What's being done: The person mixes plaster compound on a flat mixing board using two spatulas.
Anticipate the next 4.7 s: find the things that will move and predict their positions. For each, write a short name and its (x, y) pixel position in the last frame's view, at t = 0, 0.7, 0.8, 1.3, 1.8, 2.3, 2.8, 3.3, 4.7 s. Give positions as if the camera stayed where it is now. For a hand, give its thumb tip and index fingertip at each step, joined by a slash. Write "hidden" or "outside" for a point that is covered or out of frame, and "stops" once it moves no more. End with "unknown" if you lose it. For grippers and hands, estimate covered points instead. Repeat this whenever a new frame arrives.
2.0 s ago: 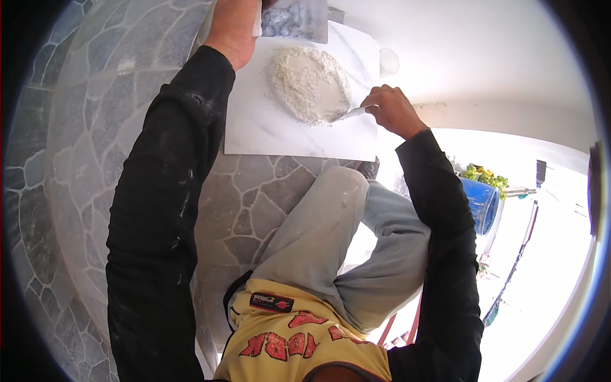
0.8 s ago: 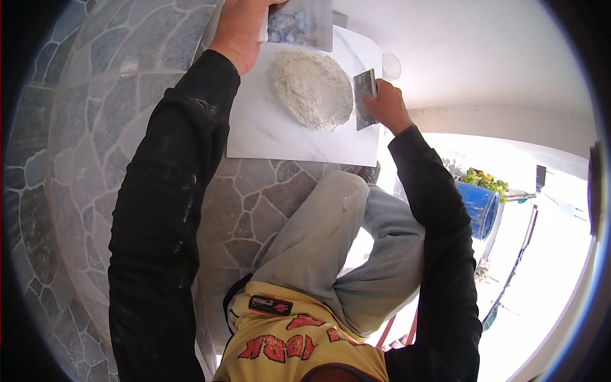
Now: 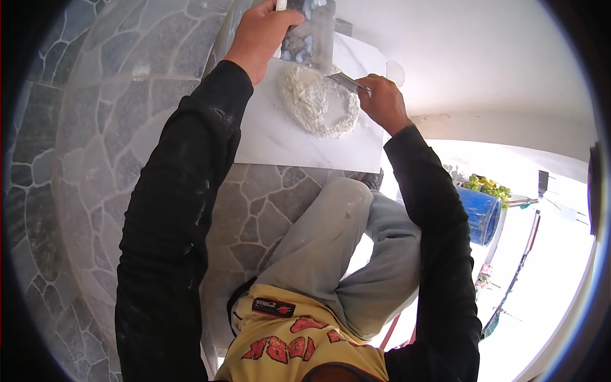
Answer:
wide metal spatula with white grip: (305, 34) (306, 37) (305, 38) (306, 38) (309, 41) (331, 55) (341, 62) (336, 58) (333, 63)
wide metal spatula with white grip: (348, 83) (358, 98) (358, 95) (340, 100) (336, 122) (377, 100) (391, 94) (382, 87) (379, 90)
left hand: (296, 17)/(299, 19) (301, 18)/(303, 18) (299, 20)/(303, 19) (301, 20)/(304, 20) (309, 27)/(308, 23) (314, 51)/(318, 42) (323, 53)/(329, 44) (320, 54)/(329, 46) (316, 53)/(327, 48)
right hand: (363, 88)/(358, 82) (369, 100)/(367, 93) (370, 95)/(369, 89) (350, 102)/(350, 95) (350, 123)/(345, 116) (389, 99)/(391, 100) (403, 88)/(402, 87) (390, 84)/(388, 80) (393, 102)/(394, 100)

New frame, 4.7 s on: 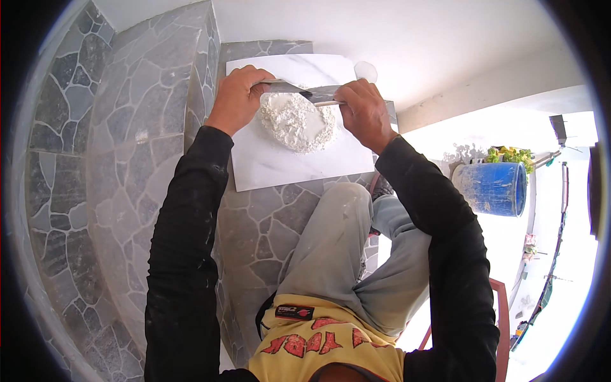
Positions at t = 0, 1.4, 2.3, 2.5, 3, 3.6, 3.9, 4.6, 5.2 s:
wide metal spatula with white grip: (281, 88) (280, 78) (283, 95) (286, 91) (243, 62) stops
wide metal spatula with white grip: (327, 95) (310, 110) (337, 84) (324, 104) (335, 91) (326, 101) (306, 83) (314, 92) (297, 87)
left hand: (264, 85)/(272, 78) (267, 78)/(266, 73) (258, 88)/(273, 87) (260, 85)/(274, 82) (235, 59)/(237, 54) stops
right hand: (344, 102)/(341, 99) (332, 109)/(328, 107) (348, 88)/(350, 79) (338, 107)/(336, 100) (343, 97)/(350, 91) (334, 107)/(338, 93) (312, 86)/(314, 81) (311, 94)/(328, 93) (293, 90)/(306, 86)

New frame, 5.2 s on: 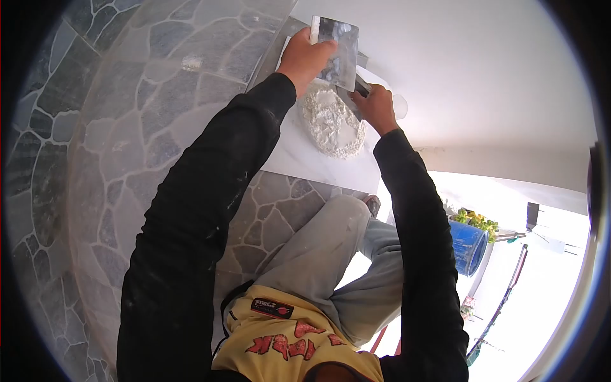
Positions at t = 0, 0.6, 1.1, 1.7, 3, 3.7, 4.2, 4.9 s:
wide metal spatula with white grip: (354, 95) (348, 102) (345, 101) (324, 99) (337, 120) (339, 128) (339, 129) (355, 130)
left hand: (338, 43)/(332, 41) (332, 41)/(327, 39) (332, 39)/(329, 38) (332, 39)/(329, 38) (329, 42)/(331, 40) stops
right hand: (351, 96)/(360, 98) (347, 102)/(358, 103) (347, 101)/(357, 102) (331, 109)/(341, 107) (355, 126)/(350, 121) (361, 128)/(354, 125) (359, 131)/(355, 129) (376, 129)/(372, 127)

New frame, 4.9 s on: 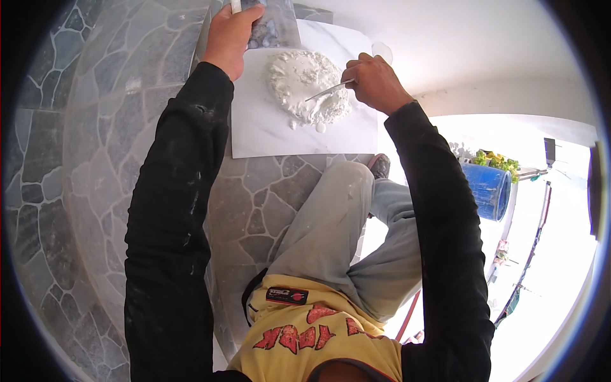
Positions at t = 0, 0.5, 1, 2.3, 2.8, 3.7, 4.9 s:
wide metal spatula with white grip: (329, 91) (338, 96) (343, 53) (336, 64) (346, 61) (352, 74) (343, 78)
right hand: (352, 83)/(347, 83) (357, 88)/(352, 89) (354, 60)/(358, 55) (337, 68)/(351, 74) (345, 66)/(358, 74) (352, 74)/(361, 83) (359, 81)/(351, 73)

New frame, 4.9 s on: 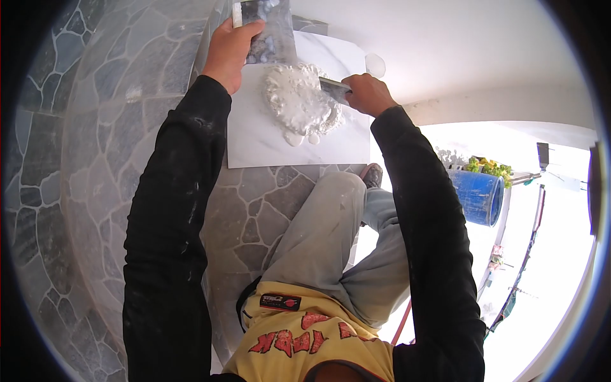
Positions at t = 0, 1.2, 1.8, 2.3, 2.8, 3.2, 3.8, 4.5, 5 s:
wide metal spatula with white grip: (336, 90) (332, 94) (344, 93) (337, 101) (333, 101) (333, 106) (342, 95) (336, 96) (337, 102)
right hand: (352, 93)/(344, 85) (351, 94)/(338, 87) (362, 90)/(354, 85) (354, 99)/(345, 95) (351, 99)/(342, 93) (352, 102)/(350, 102) (358, 100)/(354, 95) (354, 98)/(350, 97) (356, 103)/(351, 102)

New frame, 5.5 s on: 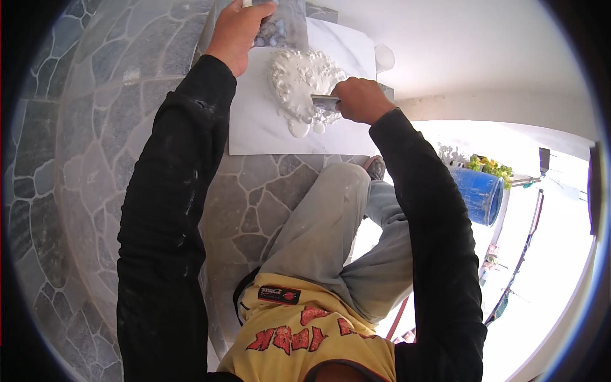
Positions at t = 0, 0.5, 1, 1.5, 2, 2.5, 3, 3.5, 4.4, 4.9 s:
wide metal spatula with white grip: (326, 102) (323, 98) (329, 97) (339, 95) (345, 89) (330, 98) (319, 97) (308, 96) (316, 90) (317, 82)
right hand: (345, 102)/(344, 99) (341, 100)/(341, 98) (349, 98)/(347, 95) (359, 95)/(357, 94) (365, 90)/(360, 89) (347, 102)/(344, 96) (324, 96)/(330, 93) (322, 96)/(325, 94) (333, 91)/(332, 90) (332, 88)/(333, 86)

